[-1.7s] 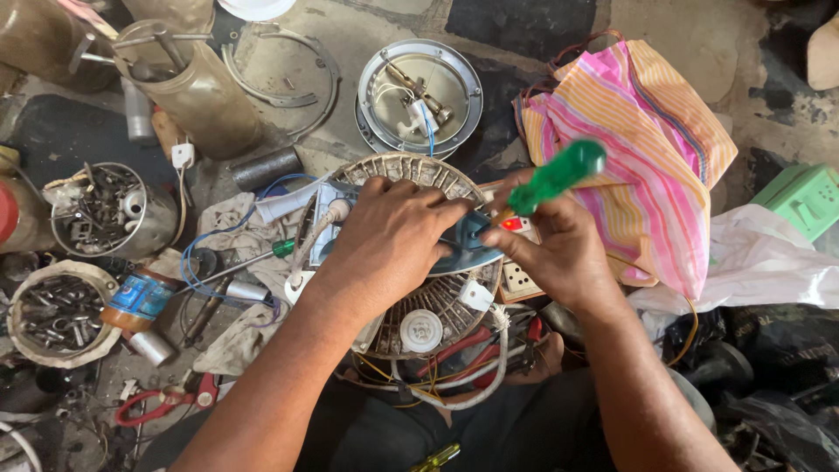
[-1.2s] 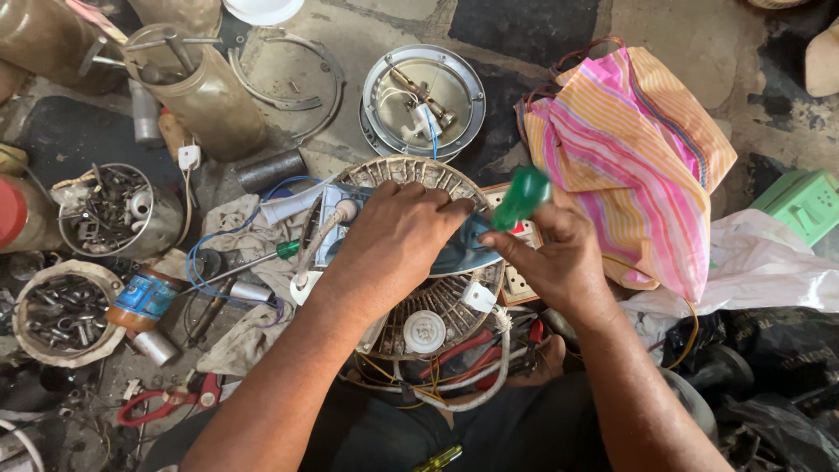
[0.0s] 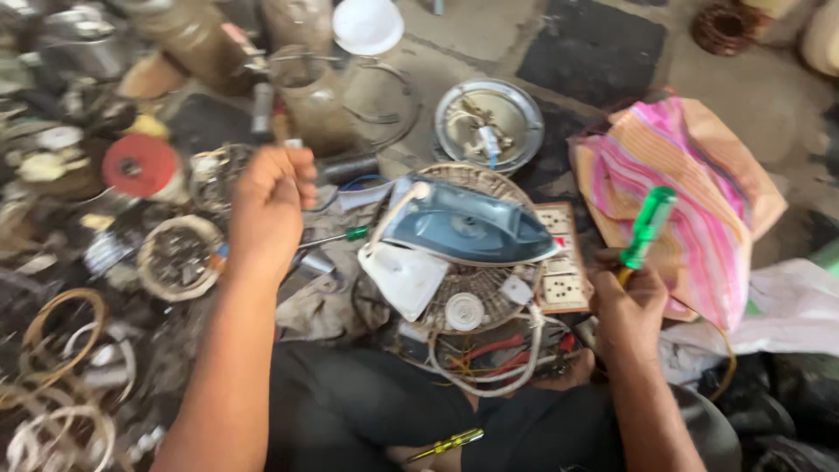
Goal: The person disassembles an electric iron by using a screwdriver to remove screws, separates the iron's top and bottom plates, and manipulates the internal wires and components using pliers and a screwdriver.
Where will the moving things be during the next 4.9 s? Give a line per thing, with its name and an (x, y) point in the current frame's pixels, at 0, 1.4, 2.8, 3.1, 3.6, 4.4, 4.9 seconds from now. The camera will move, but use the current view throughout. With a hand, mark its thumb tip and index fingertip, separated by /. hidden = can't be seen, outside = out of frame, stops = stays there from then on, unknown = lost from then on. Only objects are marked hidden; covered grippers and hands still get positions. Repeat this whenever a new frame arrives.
large green-handled screwdriver: (640, 243) (535, 345) (581, 174) (675, 187) (607, 207) (656, 271) (656, 271)
blue iron top housing: (465, 226) (465, 226) (465, 226) (465, 226) (465, 226) (509, 207) (520, 207)
pink and orange striped cloth bag: (682, 197) (682, 197) (676, 193) (728, 184) (752, 206) stops
left hand: (293, 173)/(310, 162) (507, 365)/(560, 325) (480, 243)/(499, 221) (466, 254)/(488, 230) (477, 260)/(502, 237) (510, 205)/(513, 163) (531, 200)/(528, 158)
right hand: (606, 268)/(607, 256) (507, 362)/(504, 356) (573, 188)/(584, 180) (669, 211)/(685, 196) (608, 226)/(612, 205) (535, 241)/(565, 185) (550, 230)/(561, 199)

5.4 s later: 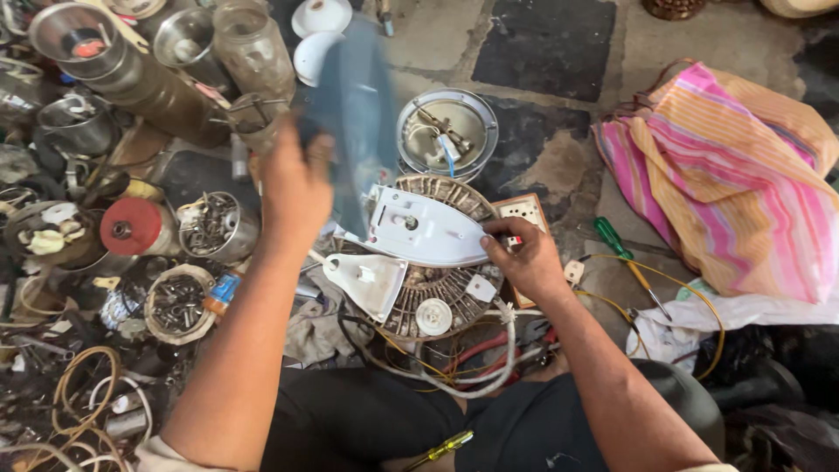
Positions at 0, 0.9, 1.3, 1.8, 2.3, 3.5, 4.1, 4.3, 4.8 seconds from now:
large green-handled screwdriver: (627, 258) (627, 258) (627, 258) (627, 258) (627, 258) (627, 258) (618, 246) (618, 245) (657, 223)
blue iron top housing: (351, 125) (224, 205) (268, 231) (286, 234) (282, 228) (300, 229) stops
white iron base: (426, 228) (404, 228) (404, 230) (404, 230) (406, 229) (399, 229) (413, 230) stops
left hand: (322, 139)/(298, 107) (240, 195)/(243, 185) (285, 222)/(280, 218) (328, 253)/(324, 245) (333, 258)/(326, 239) (378, 252)/(339, 226) (350, 257)/(337, 242) (370, 265)/(363, 232) (373, 263)/(362, 248)
right hand: (485, 242)/(488, 227) (486, 235)/(487, 225) (484, 235)/(487, 226) (478, 236)/(490, 225) (476, 234)/(492, 224) (388, 276)/(382, 244) (616, 260)/(629, 241) (612, 264)/(633, 247) (643, 237)/(671, 226)

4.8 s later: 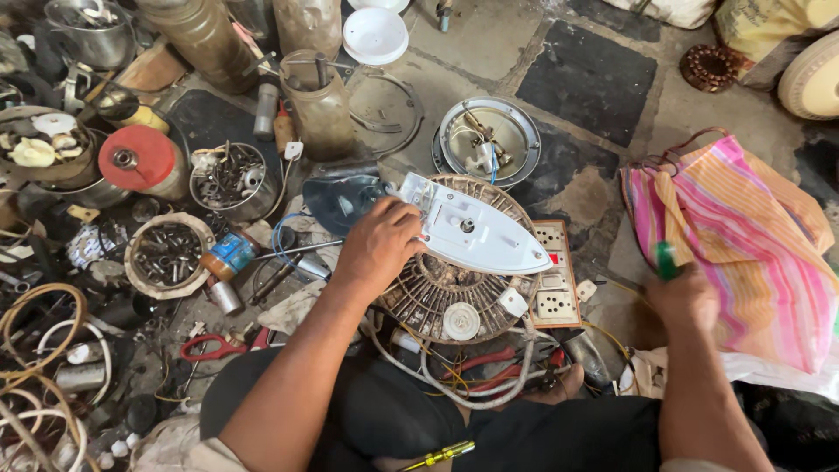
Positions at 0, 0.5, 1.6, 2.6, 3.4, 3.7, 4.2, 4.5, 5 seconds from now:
large green-handled screwdriver: (667, 264) (506, 208) (411, 228) (396, 225) (403, 228) (410, 223) (404, 217) (422, 218) (419, 210)
white iron base: (468, 227) (469, 226) (448, 226) (456, 236) (468, 243) (472, 234) (469, 231) stops
left hand: (423, 249)/(416, 233) (412, 233)/(413, 223) (414, 239)/(417, 229) (412, 237)/(418, 238) (414, 237)/(423, 233) (415, 237)/(424, 231) (412, 234)/(423, 232) (414, 235)/(423, 232) (422, 234)/(422, 229)
right hand: (654, 274)/(680, 269) (510, 211)/(561, 171) (438, 200)/(438, 216) (411, 151)/(417, 176) (417, 221)/(422, 201) (422, 215)/(416, 198) (432, 232)/(401, 191) (435, 208)/(448, 190) (444, 217)/(431, 197)

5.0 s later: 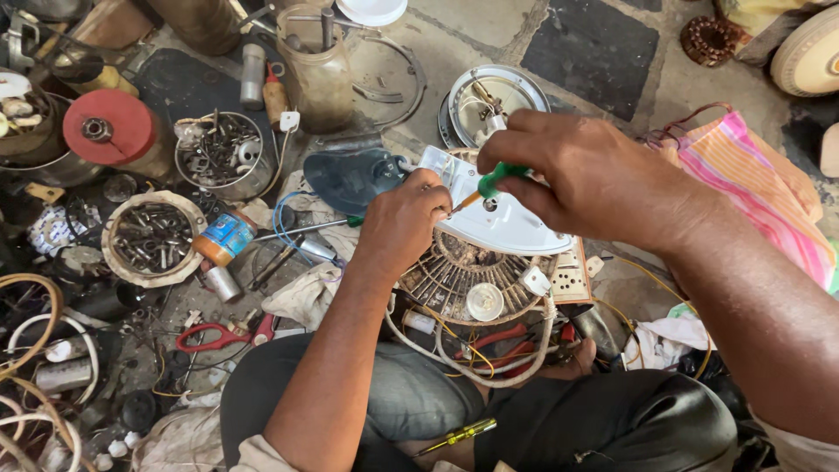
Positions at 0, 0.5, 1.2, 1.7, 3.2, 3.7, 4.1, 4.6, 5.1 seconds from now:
large green-handled screwdriver: (488, 185) (500, 173) (533, 141) (521, 139) (490, 136) (485, 135) (486, 133) (486, 129) (504, 118)
left hand: (445, 214)/(447, 209) (446, 210)/(445, 201) (444, 217)/(444, 209) (442, 220)/(443, 209) (432, 207)/(431, 199) stops
right hand: (501, 194)/(489, 172) (528, 175)/(508, 149) (563, 136)/(556, 112) (528, 122)/(538, 103) (539, 38)/(500, 87) (541, 32)/(491, 79) (505, 29)/(486, 76) (503, 122)/(463, 109) (523, 105)/(506, 83)

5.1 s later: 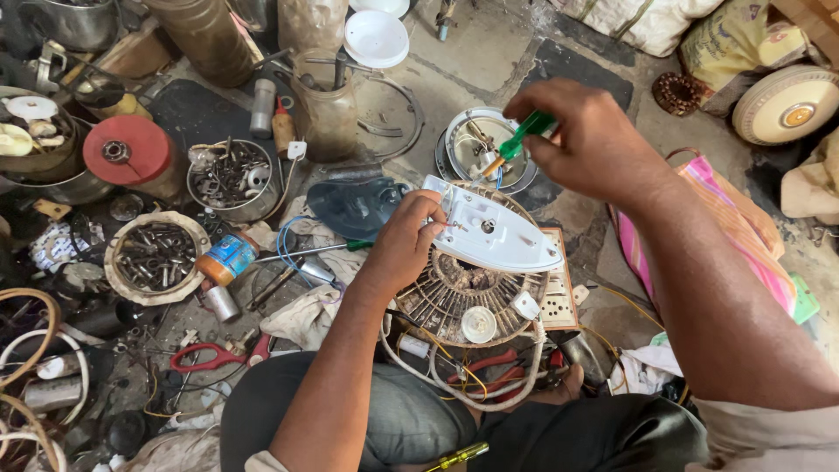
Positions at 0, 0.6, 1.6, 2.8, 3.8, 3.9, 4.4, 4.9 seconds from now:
large green-handled screwdriver: (511, 147) (486, 212) (503, 180) hidden hidden hidden hidden hidden
white iron base: (486, 227) (464, 235) (486, 231) stops
left hand: (440, 227)/(437, 219) (430, 212)/(427, 203) (416, 211)/(405, 197) (398, 211)/(393, 216) (377, 180)/(388, 194) stops
right hand: (529, 136)/(513, 115) (456, 212)/(459, 200) (479, 190)/(481, 179) (479, 199)/(470, 194) stops

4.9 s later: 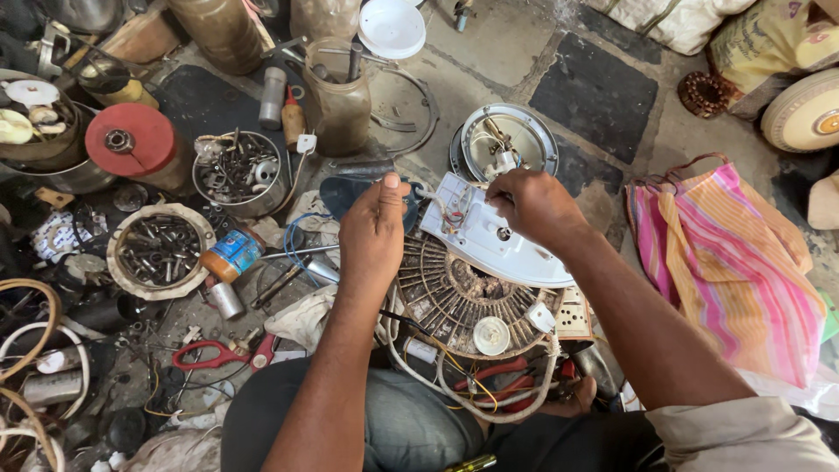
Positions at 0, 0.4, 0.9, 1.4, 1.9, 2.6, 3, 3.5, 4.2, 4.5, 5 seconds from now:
large green-handled screwdriver: hidden hidden (575, 341) (574, 398) (719, 262) (693, 255) (684, 263) (668, 246) (659, 238) (673, 231) (662, 235)
left hand: (393, 178)/(404, 190) (392, 179)/(404, 191) (537, 257)/(532, 239) (566, 317)/(561, 306) (524, 268)/(523, 256) stops
right hand: (495, 202)/(490, 195) (504, 196)/(501, 189) (548, 260)/(534, 261) (560, 317)/(547, 314) (805, 209)/(802, 205) (764, 202)/(757, 197) (735, 231)/(714, 240) (716, 195)/(677, 228) (759, 181)/(693, 206) (755, 181)/(690, 199) (748, 166)/(680, 198)

